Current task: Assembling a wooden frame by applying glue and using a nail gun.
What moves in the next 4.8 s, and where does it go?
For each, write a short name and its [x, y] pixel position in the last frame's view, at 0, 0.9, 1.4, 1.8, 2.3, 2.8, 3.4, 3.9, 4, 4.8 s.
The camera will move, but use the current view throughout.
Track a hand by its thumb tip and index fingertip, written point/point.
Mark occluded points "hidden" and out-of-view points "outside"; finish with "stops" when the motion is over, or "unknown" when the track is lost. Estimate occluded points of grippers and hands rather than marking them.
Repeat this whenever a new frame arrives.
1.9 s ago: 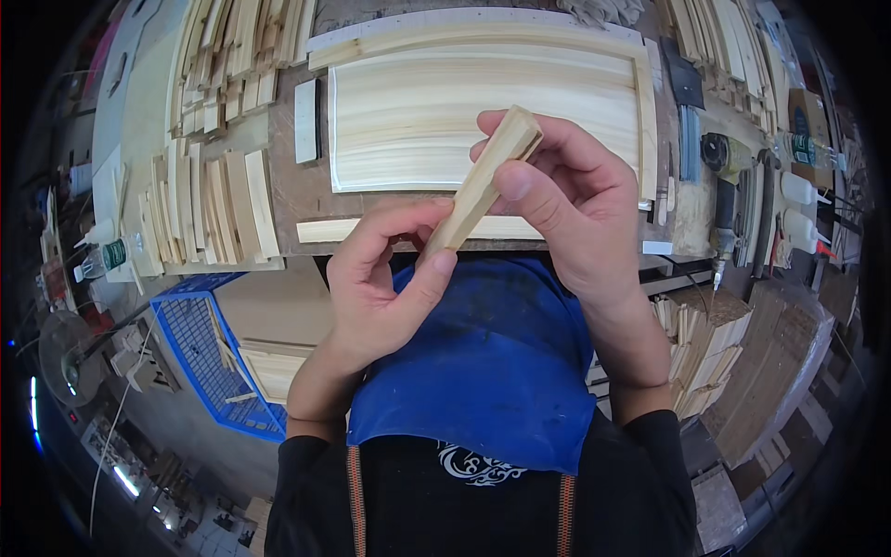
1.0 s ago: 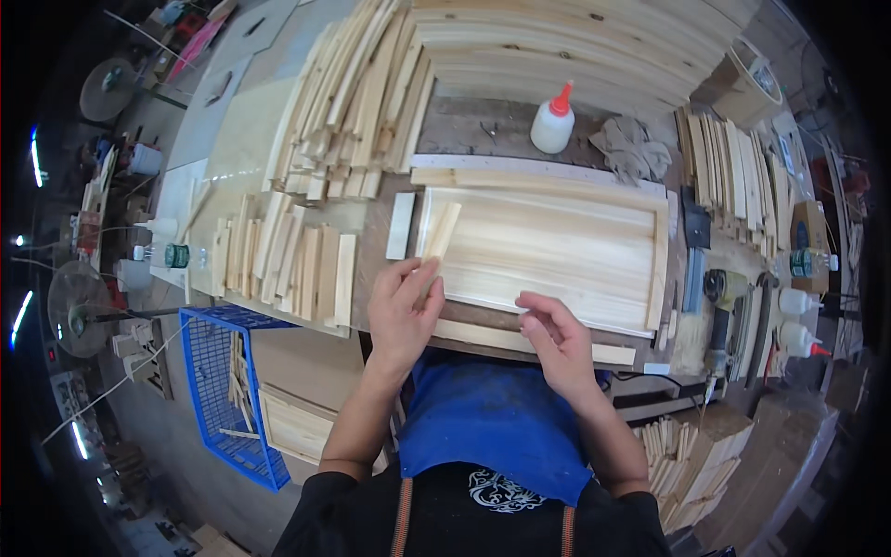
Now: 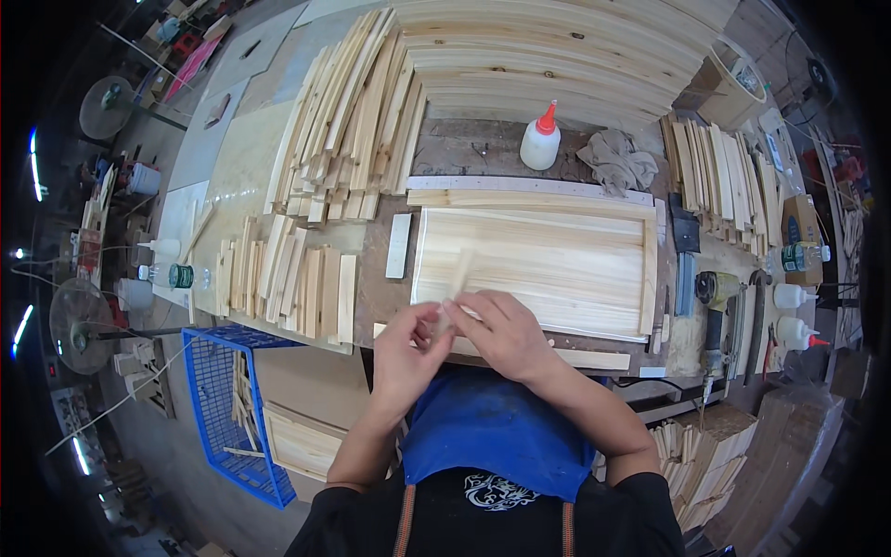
short wooden strip: [454, 290] [421, 249] stops
long wooden strip: [480, 350] [480, 350] [524, 349] [537, 358] [560, 332] [548, 330] [557, 334] [543, 331] [540, 330] [537, 324]
left hand: [449, 335]/[438, 313] [428, 274]/[416, 260] [504, 367]/[506, 350] [488, 366]/[492, 353] [512, 339]/[520, 324] [515, 341]/[521, 327] [519, 340]/[527, 329] [513, 339]/[522, 328] [514, 338]/[523, 328] [535, 337]/[545, 324]
right hand: [467, 334]/[450, 308] [536, 361]/[537, 343] [613, 375]/[624, 360] [614, 381]/[627, 367] [635, 359]/[646, 346] [639, 357]/[642, 345] [645, 351]/[656, 338] [629, 336]/[644, 325] [628, 336]/[643, 326] [641, 330]/[653, 322]

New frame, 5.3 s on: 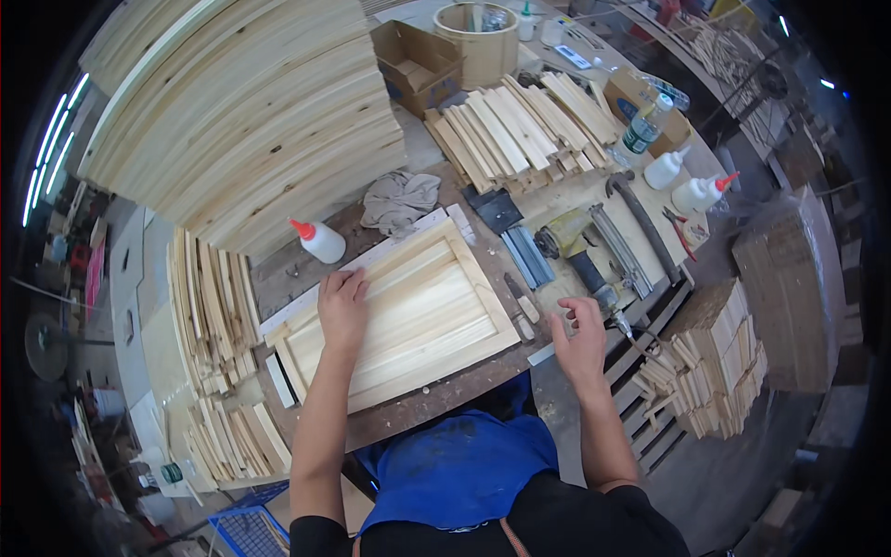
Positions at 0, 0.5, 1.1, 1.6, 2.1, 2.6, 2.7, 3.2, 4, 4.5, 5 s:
yellow-green nail gun: [582, 258] [578, 250] [582, 228] [495, 221] [486, 217] [491, 225] [488, 227] [515, 268] [540, 307] [549, 326] [545, 337]
left hand: [365, 285]/[361, 271] [428, 375]/[424, 354] [436, 384]/[436, 370] stops
right hand: [555, 317]/[563, 303] [580, 277]/[595, 250] [594, 255]/[601, 225] [498, 232]/[508, 232] [488, 225]/[498, 224] [496, 234]/[502, 232] [495, 237]/[503, 235] [519, 279]/[524, 276] [549, 319]/[548, 307] [558, 339]/[559, 325] [558, 347]/[557, 331]

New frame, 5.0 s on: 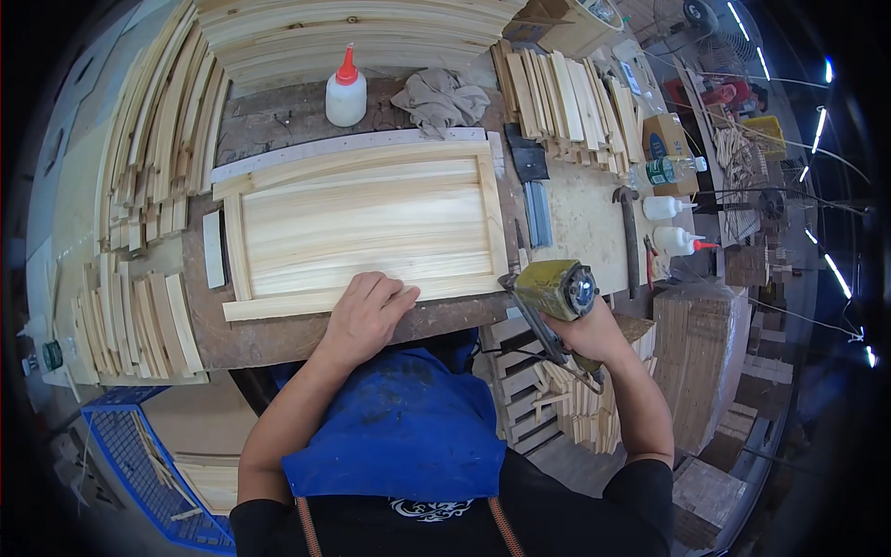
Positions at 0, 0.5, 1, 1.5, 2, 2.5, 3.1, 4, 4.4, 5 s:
long wooden strip: [367, 294] [365, 293] [364, 292] [363, 289] [361, 288] [349, 301] stops
yellow-green nail gun: [554, 298] [599, 233] [575, 223] [575, 223] [575, 223] [575, 223] [575, 223] [575, 223] [579, 222] [466, 165]
right hand: [542, 312]/[544, 297] [591, 258]/[603, 237] [561, 246]/[573, 221] [520, 246]/[518, 229] [521, 238]/[516, 226] [518, 243]/[513, 229] [511, 253]/[508, 236] [553, 248]/[560, 229] [580, 247]/[603, 223] [483, 184]/[490, 181]

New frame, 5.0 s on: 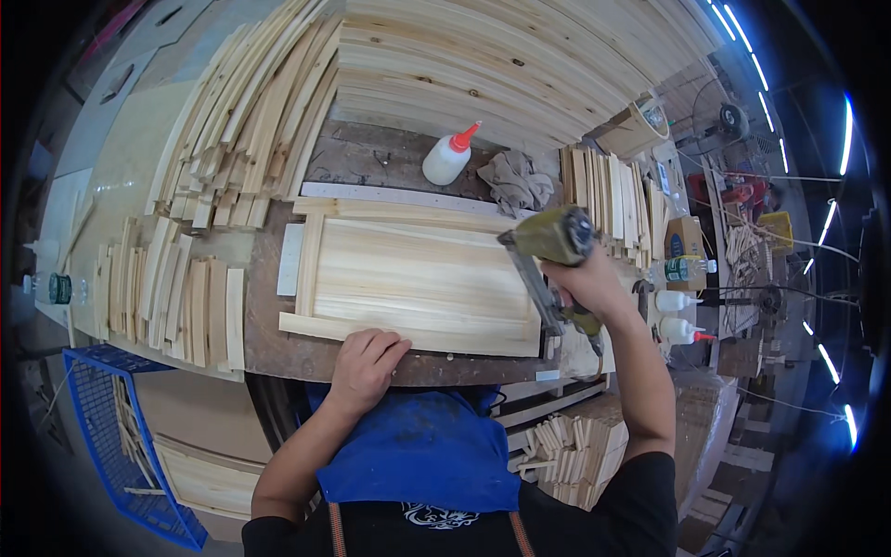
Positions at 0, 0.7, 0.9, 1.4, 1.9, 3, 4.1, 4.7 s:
yellow-green nail gun: [554, 256] [517, 232] [509, 224] [439, 212] [362, 198] [334, 234] [314, 316] [331, 326]
left hand: [393, 358]/[408, 343] [404, 361]/[417, 344] [407, 361]/[417, 342] [415, 362]/[421, 342] [419, 361]/[423, 340] [424, 356]/[424, 344] [428, 352]/[429, 333] [429, 355]/[431, 335]
right hand: [547, 268]/[552, 266] [514, 242]/[523, 246] [508, 236]/[516, 238] [452, 227]/[460, 223] [389, 211]/[396, 204] [376, 242]/[379, 229] [379, 319]/[364, 292] [398, 326]/[383, 304]

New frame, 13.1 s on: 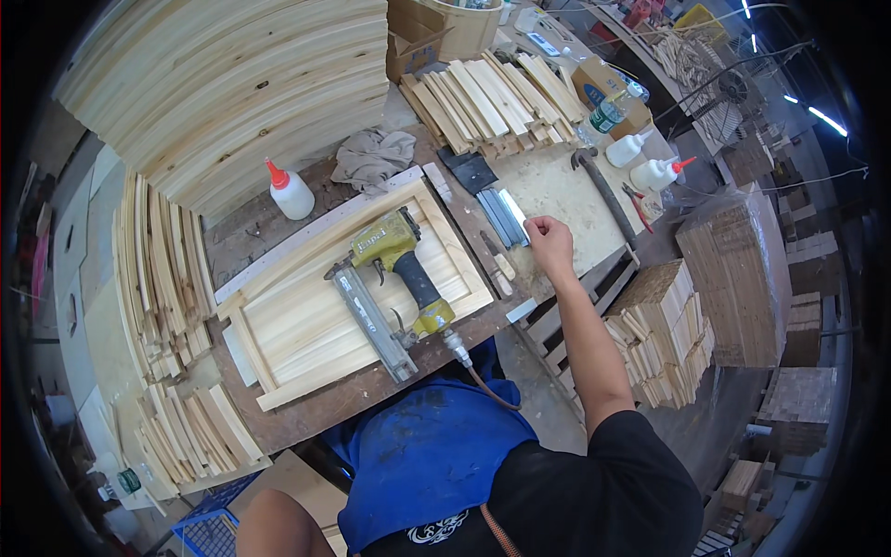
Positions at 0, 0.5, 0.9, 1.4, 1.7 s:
silver strip of nails: [514, 212] [515, 212] [517, 205] [438, 254] [417, 299]
right hand: [525, 223]/[527, 226] [528, 222]/[530, 224] [526, 215]/[527, 215] [450, 280]/[450, 282] [436, 335]/[435, 330]

